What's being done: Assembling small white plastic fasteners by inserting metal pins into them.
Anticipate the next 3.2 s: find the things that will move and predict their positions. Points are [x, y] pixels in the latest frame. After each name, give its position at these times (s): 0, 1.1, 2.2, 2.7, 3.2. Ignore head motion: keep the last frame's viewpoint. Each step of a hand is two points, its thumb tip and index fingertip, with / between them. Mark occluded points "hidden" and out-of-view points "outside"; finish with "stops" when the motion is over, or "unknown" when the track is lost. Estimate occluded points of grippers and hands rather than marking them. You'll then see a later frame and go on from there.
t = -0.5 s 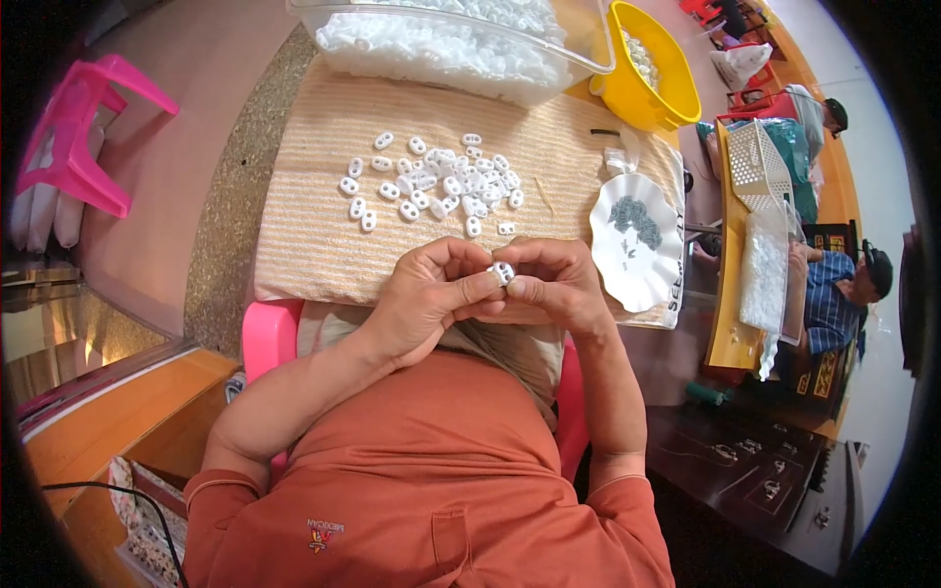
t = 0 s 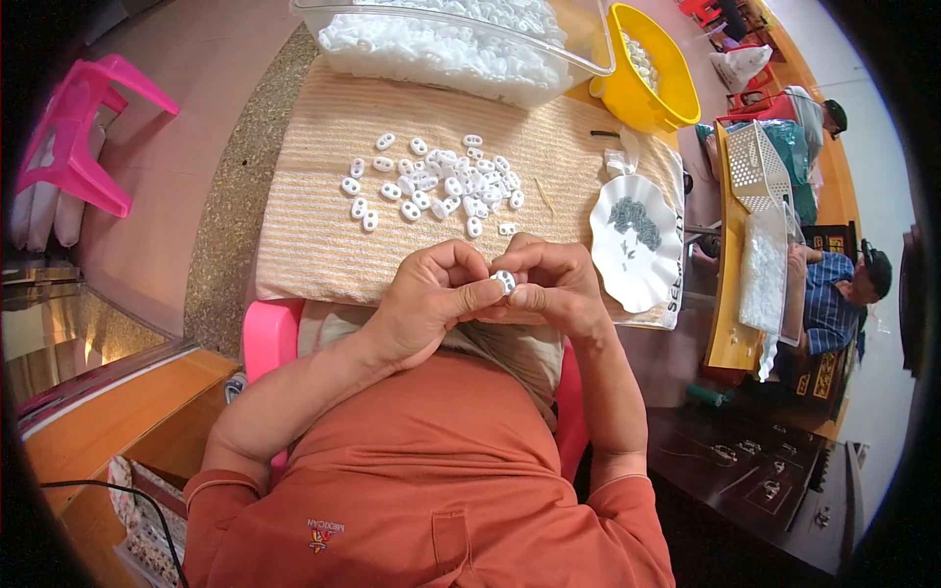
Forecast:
white plastic fastener: [504, 281] [524, 248] hidden hidden hidden
left hand: [495, 285]/[485, 277] [485, 265]/[484, 269] [487, 269]/[486, 273] [485, 268]/[482, 270] [491, 278]/[491, 274]
right hand: [512, 297]/[496, 266] [525, 265]/[521, 236] [565, 214]/[567, 197] [524, 241]/[519, 230] [503, 294]/[510, 288]

